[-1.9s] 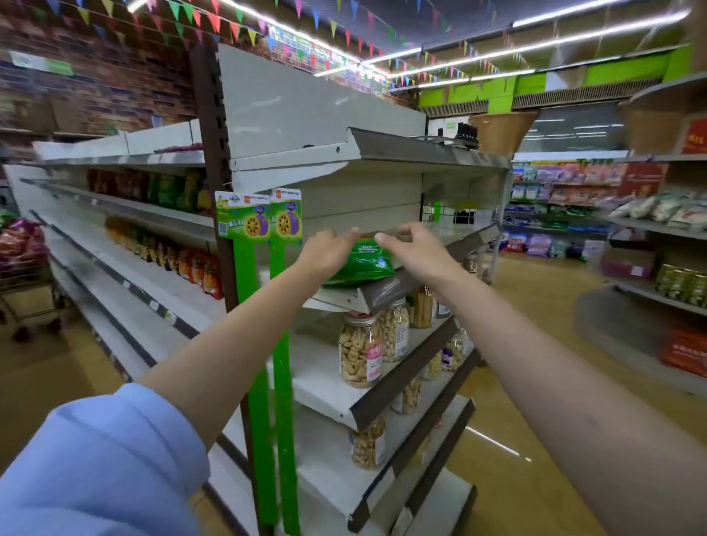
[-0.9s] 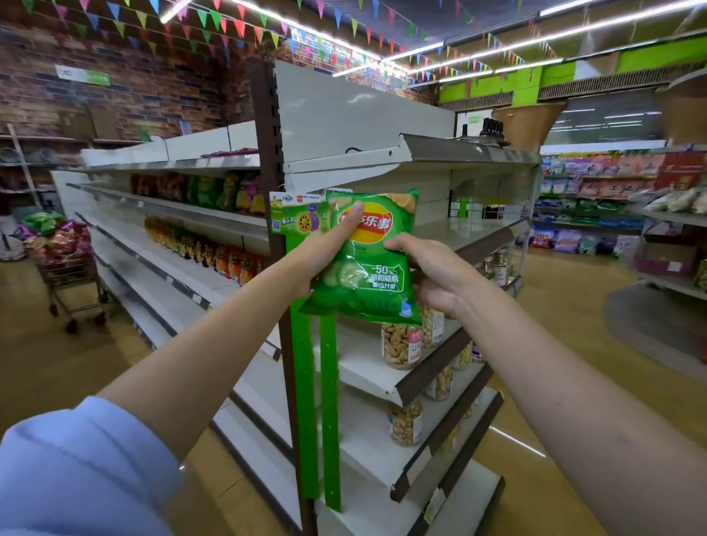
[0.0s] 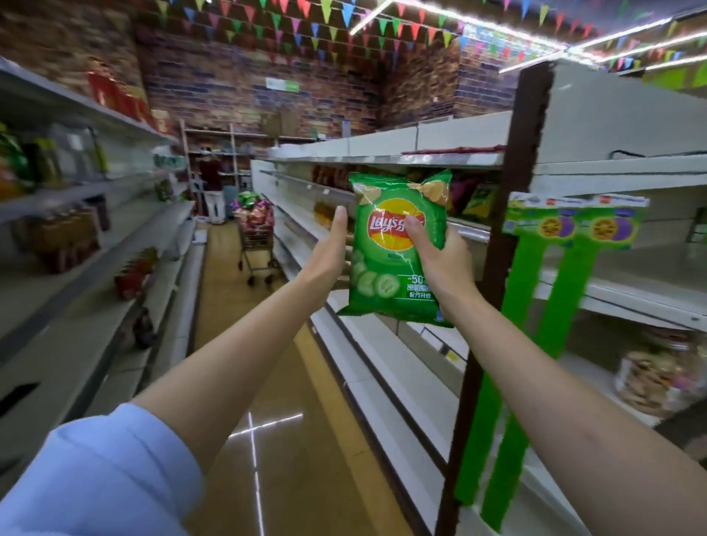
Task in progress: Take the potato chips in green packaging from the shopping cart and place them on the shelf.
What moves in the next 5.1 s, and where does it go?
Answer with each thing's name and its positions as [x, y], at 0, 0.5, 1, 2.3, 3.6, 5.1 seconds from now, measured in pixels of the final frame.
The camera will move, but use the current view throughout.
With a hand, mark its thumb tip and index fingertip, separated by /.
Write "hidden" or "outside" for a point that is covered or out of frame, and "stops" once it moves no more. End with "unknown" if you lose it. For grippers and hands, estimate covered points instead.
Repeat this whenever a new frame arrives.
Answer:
green Lay's chip bag: [398, 248] [344, 216] [325, 209] [286, 177] [263, 177] [249, 180]
left hand: [344, 207]/[369, 239] [303, 190]/[318, 211] [295, 189]/[308, 206] [267, 164]/[276, 173] [252, 174]/[259, 179] [248, 177]/[249, 180]
right hand: [402, 211]/[409, 222] [348, 195]/[355, 202] [328, 194]/[332, 199] [288, 168]/[290, 171] [263, 171]/[265, 174] [249, 175]/[251, 177]

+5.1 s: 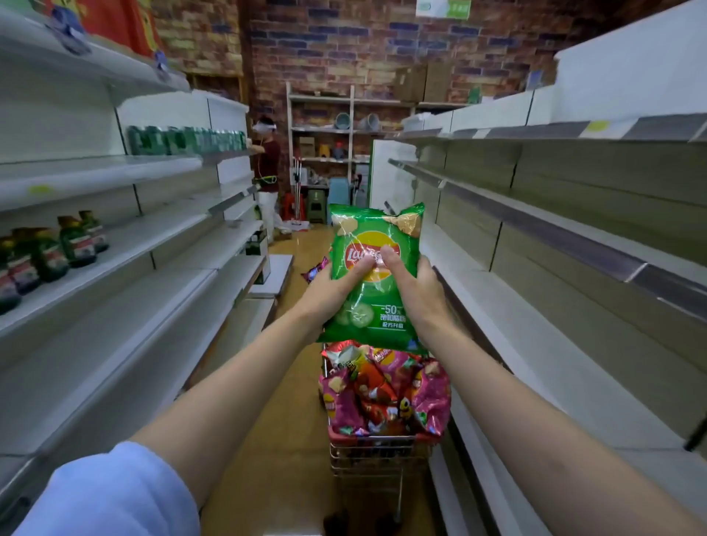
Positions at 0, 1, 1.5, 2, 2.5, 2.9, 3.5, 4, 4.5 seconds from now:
green Lay's chip bag: [373, 277] [337, 271] [334, 258] [335, 256] [341, 249] [349, 237] [394, 209] [448, 207] [536, 239]
green Lay's chip bag with red stripe: hidden [374, 266] [368, 272] [367, 280] [373, 276] [386, 246] [432, 215] [491, 213] [624, 261]
left hand: [374, 259]/[371, 268] [339, 259]/[338, 271] [335, 247]/[334, 258] [337, 246]/[336, 255] [343, 239]/[343, 250] [350, 226]/[352, 238] [392, 202]/[397, 212] [447, 199]/[451, 206] [534, 226]/[541, 235]
right hand: [383, 245]/[392, 253] [392, 255]/[390, 266] [369, 267]/[389, 274] [367, 272]/[393, 279] [375, 275]/[382, 279] [386, 248]/[394, 249] [432, 221]/[449, 220] [492, 223]/[517, 218] [618, 272]/[683, 275]

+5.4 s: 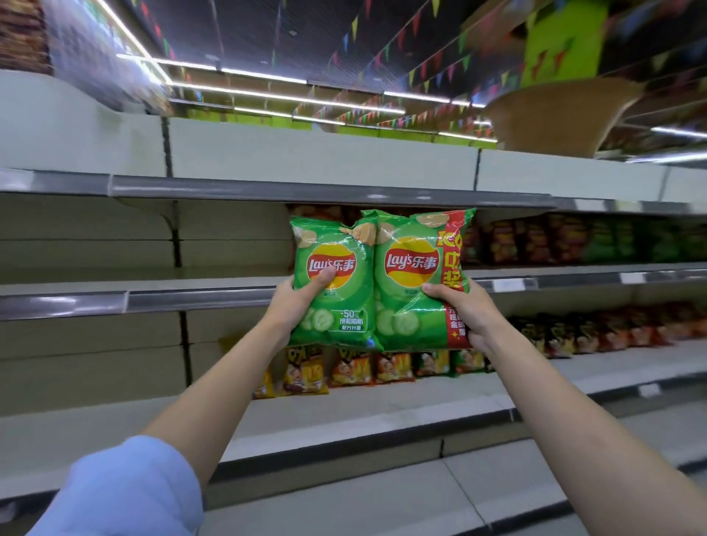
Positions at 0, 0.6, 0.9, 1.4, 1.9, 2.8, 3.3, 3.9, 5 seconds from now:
green Lay's chip bag: [334, 283] [480, 278] [539, 268] [664, 284] outside outside outside outside [617, 240]
green Lay's chip bag with red stripe: [419, 281] [566, 286] [632, 281] outside outside outside outside outside [664, 243]
left hand: [333, 269]/[330, 277] [481, 266]/[478, 274] [543, 255]/[537, 261] [668, 272]/[665, 279] outside outside outside outside [623, 232]/[589, 238]
right hand: [418, 289]/[426, 278] [566, 292]/[579, 284] [628, 285]/[646, 279] outside outside outside outside outside [660, 242]/[654, 242]

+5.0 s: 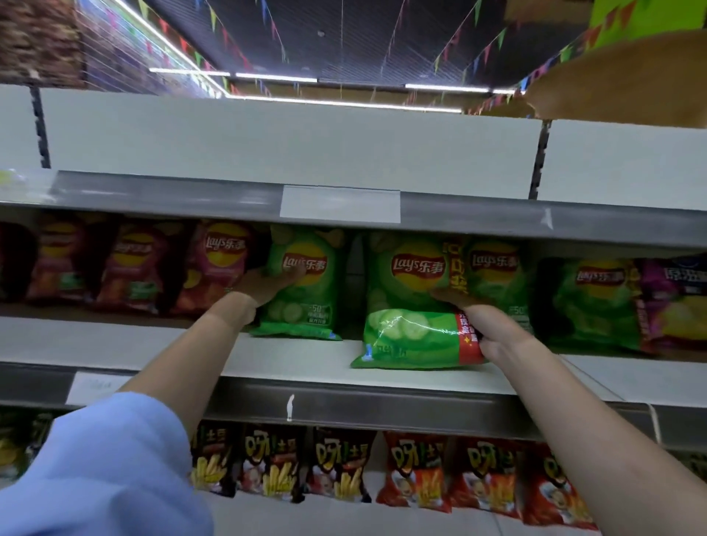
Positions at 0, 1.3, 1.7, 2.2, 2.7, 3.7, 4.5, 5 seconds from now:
green Lay's chip bag: [302, 282] [329, 285] [329, 285] [329, 285] [329, 285] hidden hidden hidden
green Lay's chip bag with red stripe: [420, 301] outside outside [654, 310] outside hidden hidden hidden
left hand: [313, 263]/[286, 269] outside/[672, 368] outside/[626, 314] [642, 293]/[570, 269] [673, 336]/[606, 322] unknown
right hand: [425, 297]/[427, 294] outside outside [668, 293]/[652, 292] outside unknown

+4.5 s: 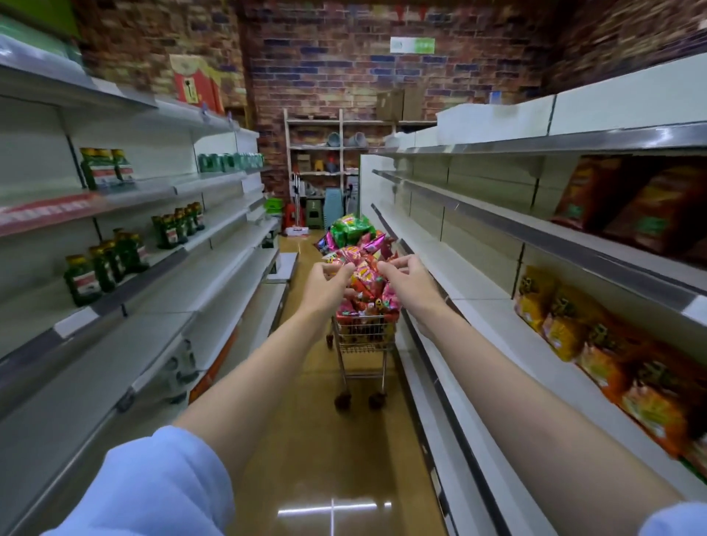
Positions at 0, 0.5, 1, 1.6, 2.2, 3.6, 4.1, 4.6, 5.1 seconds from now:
large green Lay's chip bag: [349, 229] [349, 229] [349, 229] [349, 229] [350, 226] [365, 222] [370, 219] [375, 213] [393, 208]
small green Lay's chip bag: hidden hidden hidden hidden [339, 231] [342, 234] [345, 228] [357, 212] [375, 215]
left hand: [350, 260]/[343, 265] [337, 233]/[334, 239] [330, 215]/[328, 221] [332, 199]/[330, 204] [347, 212]/[342, 223] [345, 228]/[329, 229] [342, 228]/[335, 222] [364, 212]/[364, 214] [381, 204]/[386, 209]
right hand: [375, 259]/[384, 265] [353, 230]/[359, 235] [339, 214]/[343, 218] [338, 199]/[342, 201] [350, 214]/[357, 216] [356, 211]/[365, 213] [361, 208]/[368, 211] [366, 199]/[368, 205] [376, 193]/[385, 203]

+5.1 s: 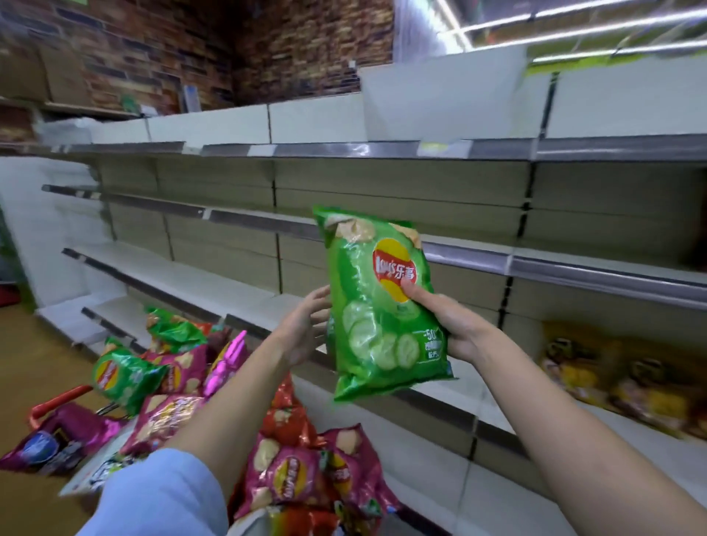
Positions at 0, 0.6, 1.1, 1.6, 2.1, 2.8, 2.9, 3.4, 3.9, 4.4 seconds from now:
large green Lay's chip bag: [383, 304] outside outside outside hidden hidden hidden hidden hidden hidden
small green Lay's chip bag: [331, 337] [579, 355] outside outside outside hidden hidden hidden hidden hidden
left hand: [335, 301]/[344, 307] [619, 366]/[565, 333] outside outside unknown
right hand: [394, 286]/[383, 301] outside outside outside unknown

